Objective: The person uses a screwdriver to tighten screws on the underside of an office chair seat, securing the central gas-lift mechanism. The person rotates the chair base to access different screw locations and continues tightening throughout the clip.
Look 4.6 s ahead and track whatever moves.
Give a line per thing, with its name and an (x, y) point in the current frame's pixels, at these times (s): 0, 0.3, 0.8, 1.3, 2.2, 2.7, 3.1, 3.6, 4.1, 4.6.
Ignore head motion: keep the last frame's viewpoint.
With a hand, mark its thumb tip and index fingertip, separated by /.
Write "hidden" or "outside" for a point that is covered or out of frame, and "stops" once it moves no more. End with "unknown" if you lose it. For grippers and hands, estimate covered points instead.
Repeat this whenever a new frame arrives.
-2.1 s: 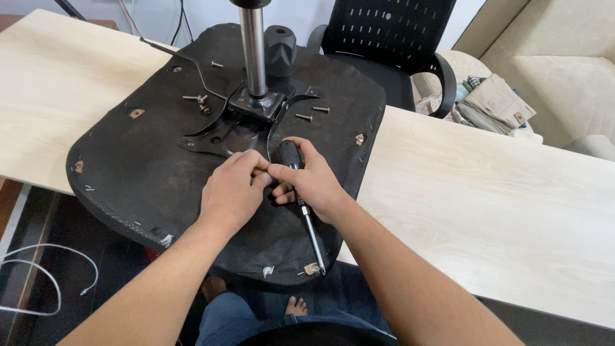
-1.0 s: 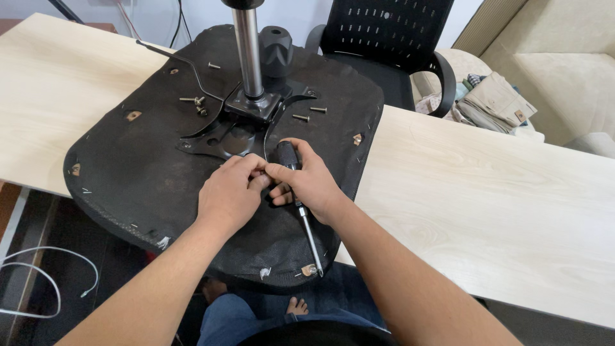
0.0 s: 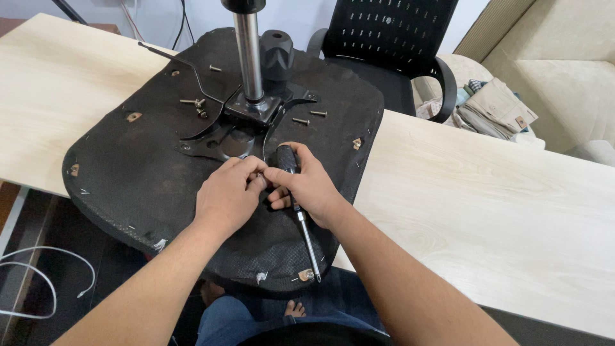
left hand: (263, 181)/(263, 175) (262, 175)/(248, 178) (263, 177)/(255, 175) (260, 176)/(261, 169) (272, 185)/(265, 182) (271, 174)/(256, 183) (263, 167)/(255, 174) (234, 171)/(222, 170) (263, 194)/(259, 193) (208, 175)/(201, 170)
right hand: (267, 171)/(278, 151) (266, 169)/(276, 150) (273, 162)/(282, 151) (270, 162)/(280, 150) (272, 161)/(281, 151) stops

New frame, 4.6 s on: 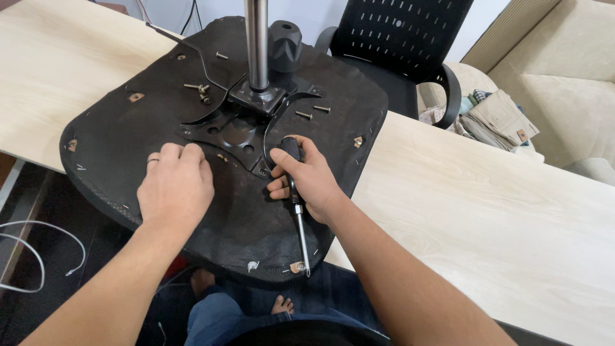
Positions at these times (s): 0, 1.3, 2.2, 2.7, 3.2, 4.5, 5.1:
black-handled screwdriver: (297, 205) (301, 216) (298, 217) (297, 218) (298, 218) (330, 174) (303, 178)
black office chair seat with gas lift: (228, 143) (228, 143) (228, 143) (228, 143) (228, 143) (219, 134) (227, 138)
left hand: (205, 162)/(199, 157) (200, 155)/(164, 141) (212, 166)/(211, 150) (198, 180)/(192, 143) (201, 156)/(193, 155) (154, 182)/(84, 188) (198, 166)/(170, 131)
right hand: (274, 150)/(282, 142) (275, 167)/(285, 151) (274, 162)/(284, 150) (273, 165)/(282, 152) (272, 163)/(281, 151) (389, 139)/(362, 144) (346, 132)/(338, 142)

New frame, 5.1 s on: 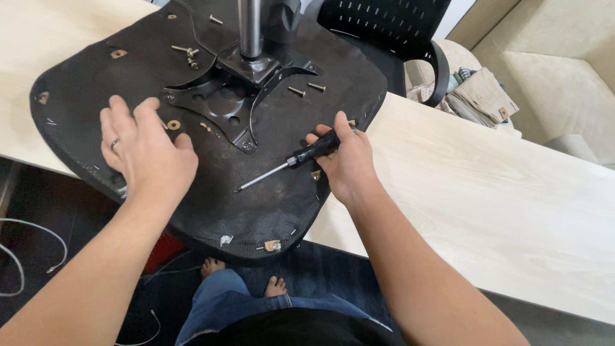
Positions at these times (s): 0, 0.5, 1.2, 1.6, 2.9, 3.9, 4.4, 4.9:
black-handled screwdriver: (296, 160) (300, 152) (303, 152) (305, 144) (352, 119) (340, 117) (343, 120) (331, 108)
left hand: (182, 143)/(149, 102) (245, 151)/(241, 140) (273, 169)/(269, 165) (272, 158)/(269, 160) (318, 175)/(314, 171) (323, 178)/(317, 177) stops
right hand: (344, 112)/(334, 123) (347, 107)/(339, 121) (348, 107)/(341, 121) (351, 104)/(343, 118) (346, 74)/(351, 63) (328, 81)/(317, 53) (339, 80)/(328, 60) (320, 66)/(318, 41)

